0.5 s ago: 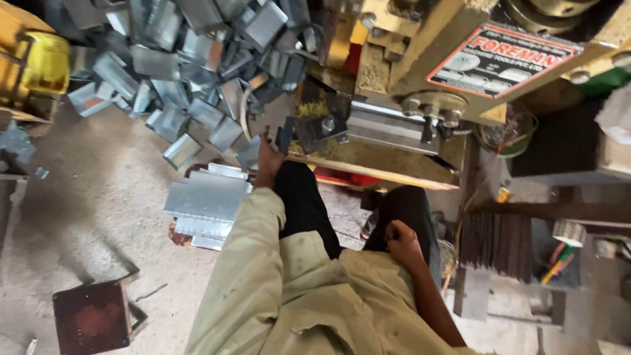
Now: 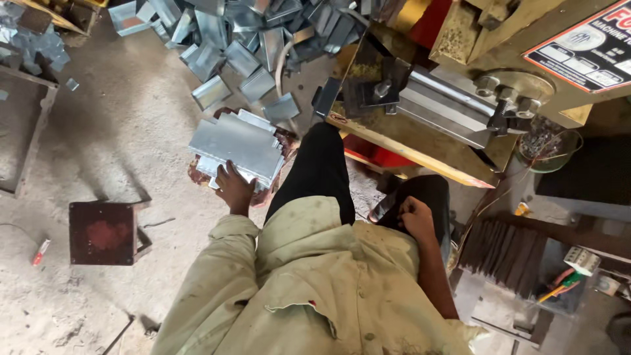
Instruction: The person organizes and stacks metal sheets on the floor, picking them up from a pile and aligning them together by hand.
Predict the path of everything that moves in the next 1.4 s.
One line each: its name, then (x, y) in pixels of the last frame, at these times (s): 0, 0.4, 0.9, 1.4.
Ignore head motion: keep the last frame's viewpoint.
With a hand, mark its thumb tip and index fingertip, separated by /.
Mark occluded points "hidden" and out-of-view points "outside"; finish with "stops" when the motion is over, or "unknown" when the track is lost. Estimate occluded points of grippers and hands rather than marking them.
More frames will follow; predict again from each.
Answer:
flat notched metal sheet: (237, 146) (222, 136) (230, 131) (236, 143)
left hand: (254, 175)/(226, 155) (273, 163)/(263, 127) (259, 166)/(243, 137) (200, 154)/(194, 154)
right hand: (402, 214)/(404, 212) (388, 211)/(387, 210) (390, 213)/(390, 213) (375, 231)/(375, 227)

